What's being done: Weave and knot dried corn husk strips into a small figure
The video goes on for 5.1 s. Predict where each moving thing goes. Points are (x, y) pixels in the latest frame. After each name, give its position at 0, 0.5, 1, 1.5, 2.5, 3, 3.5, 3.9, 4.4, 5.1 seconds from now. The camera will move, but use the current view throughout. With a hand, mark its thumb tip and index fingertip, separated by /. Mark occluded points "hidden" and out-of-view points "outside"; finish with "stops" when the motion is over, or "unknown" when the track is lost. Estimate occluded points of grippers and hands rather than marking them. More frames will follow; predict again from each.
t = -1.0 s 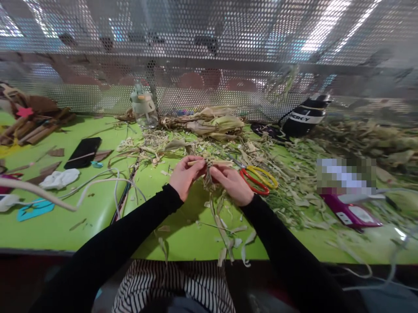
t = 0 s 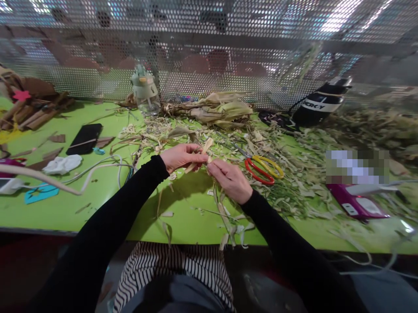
small knotted corn husk figure: (204, 156) (215, 154) (213, 153) (208, 158) (208, 158) (204, 155) (203, 153) (206, 150) (209, 147) (216, 171)
red and yellow handled scissors: (257, 165) (257, 165) (257, 165) (257, 165) (254, 164) (255, 156) (252, 154) (268, 155) (245, 210) (270, 220)
left hand: (211, 157)/(205, 158) (216, 156)/(214, 156) (219, 151)/(225, 156) (204, 145)/(211, 148) (207, 142)/(205, 144) (201, 134)/(201, 137) (195, 129)/(199, 133) (200, 133)/(199, 133) (201, 138)/(210, 135) (211, 159)/(218, 160)
right hand: (209, 164)/(213, 177) (218, 154)/(214, 167) (215, 162)/(220, 176) (216, 152)/(217, 152) (258, 171)/(257, 170) (247, 159)/(256, 161) (250, 161)/(249, 152) (245, 166)/(261, 158) (257, 205)/(229, 200) (296, 229)/(242, 207)

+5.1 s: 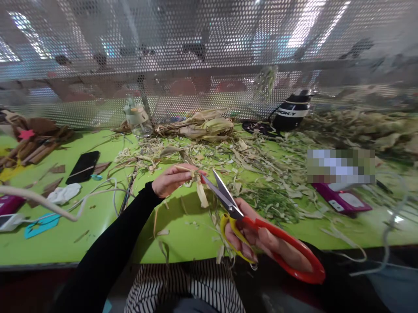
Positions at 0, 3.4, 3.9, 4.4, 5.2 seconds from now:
small knotted corn husk figure: (199, 184) (214, 205) (216, 202) (214, 195) (208, 179)
red and yellow handled scissors: (245, 224) (250, 233) (256, 225) (261, 219) (248, 175)
left hand: (192, 174)/(200, 174) (212, 197)/(220, 199) (215, 195)/(216, 201) (211, 182)/(215, 174) (208, 176)/(202, 172)
right hand: (264, 229)/(227, 215) (278, 258)/(227, 217) unknown

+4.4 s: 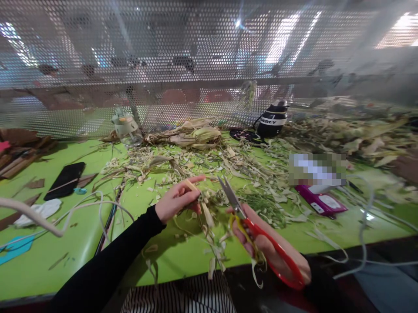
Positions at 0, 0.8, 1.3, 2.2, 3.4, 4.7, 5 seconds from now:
small knotted corn husk figure: (202, 203) (196, 188) (196, 186) (196, 189) (185, 185) (170, 169) (180, 176)
red and yellow handled scissors: (247, 226) (235, 182) (249, 192) (249, 192) (252, 186) (224, 172) (225, 175)
left hand: (199, 191)/(202, 182) (196, 185)/(190, 180) (190, 177)/(185, 179) (180, 174)/(176, 169) (183, 169)/(181, 170) (155, 151)/(160, 153) (171, 161)/(175, 163)
right hand: (249, 234)/(227, 210) (229, 184)/(227, 175) (203, 182)/(204, 182) (205, 184)/(207, 186) (246, 183)/(250, 182) (213, 186)/(213, 186) (233, 180)/(233, 176)

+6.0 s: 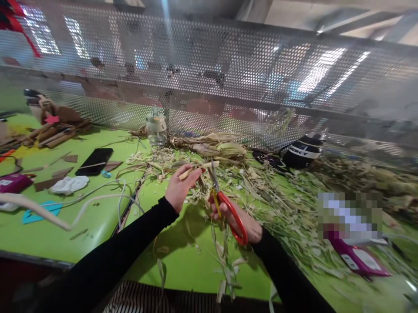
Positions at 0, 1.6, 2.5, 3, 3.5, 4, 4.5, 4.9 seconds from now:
small knotted corn husk figure: (203, 174) (199, 182) (206, 180) (206, 184) (206, 184) (198, 178) (202, 180) (205, 184)
red and yellow handled scissors: (223, 203) (220, 224) (240, 204) (226, 206) (228, 205) (217, 220) (216, 217) (248, 195)
left hand: (200, 169)/(195, 169) (213, 181)/(205, 174) (202, 171)/(196, 169) (205, 174)/(195, 170) (204, 174)/(195, 170) (205, 175)/(198, 169) (209, 180)/(202, 174) (201, 170)/(196, 170)
right hand: (220, 204)/(210, 203) (222, 232)/(209, 231) (244, 205)/(226, 210) (227, 207)/(213, 209) (226, 202)/(223, 213) (222, 225)/(208, 229) (217, 220)/(212, 230) (234, 195)/(236, 200)

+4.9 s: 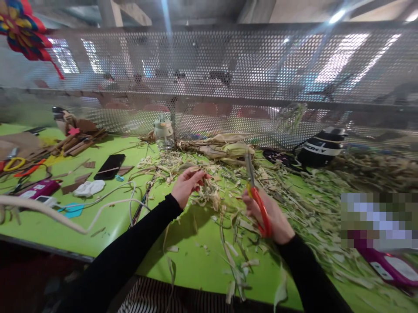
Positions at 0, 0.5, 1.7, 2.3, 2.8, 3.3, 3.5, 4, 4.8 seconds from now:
small knotted corn husk figure: (210, 186) (216, 194) (244, 172) (232, 136) (238, 119) (223, 145) hidden hidden hidden
red and yellow handled scissors: (255, 197) (277, 209) stops
left hand: (205, 172)/(201, 173) (222, 185)/(213, 179) (238, 186)/(232, 184) (244, 295)/(244, 293) outside outside outside/(244, 302) (226, 267)/(224, 259) (181, 171)/(184, 166)
right hand: (240, 197)/(242, 202) (244, 191)/(241, 180) (248, 176)/(240, 177) (240, 137)/(240, 136) (239, 127)/(238, 129) (224, 141)/(226, 140) (209, 154)/(212, 152) (189, 165)/(190, 164) (229, 138)/(229, 141)

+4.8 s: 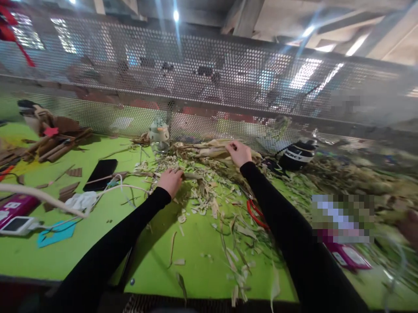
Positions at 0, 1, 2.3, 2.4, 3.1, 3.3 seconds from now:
broad pale corn husk leaf: hidden (224, 144) (245, 133) (239, 132) (200, 143) (210, 157)
long narrow corn husk leaf: hidden hidden (292, 150) (295, 162) (265, 190) (249, 184)
left hand: (180, 178)/(183, 173) (203, 175)/(206, 166) (223, 161)/(220, 167) (221, 161)/(218, 167) (200, 158)/(193, 157) (232, 173)/(220, 162)
right hand: (226, 147)/(225, 148) (227, 141)/(226, 142) (270, 153)/(260, 153) (272, 162)/(259, 160) (268, 189)/(259, 190) (246, 185)/(248, 187)

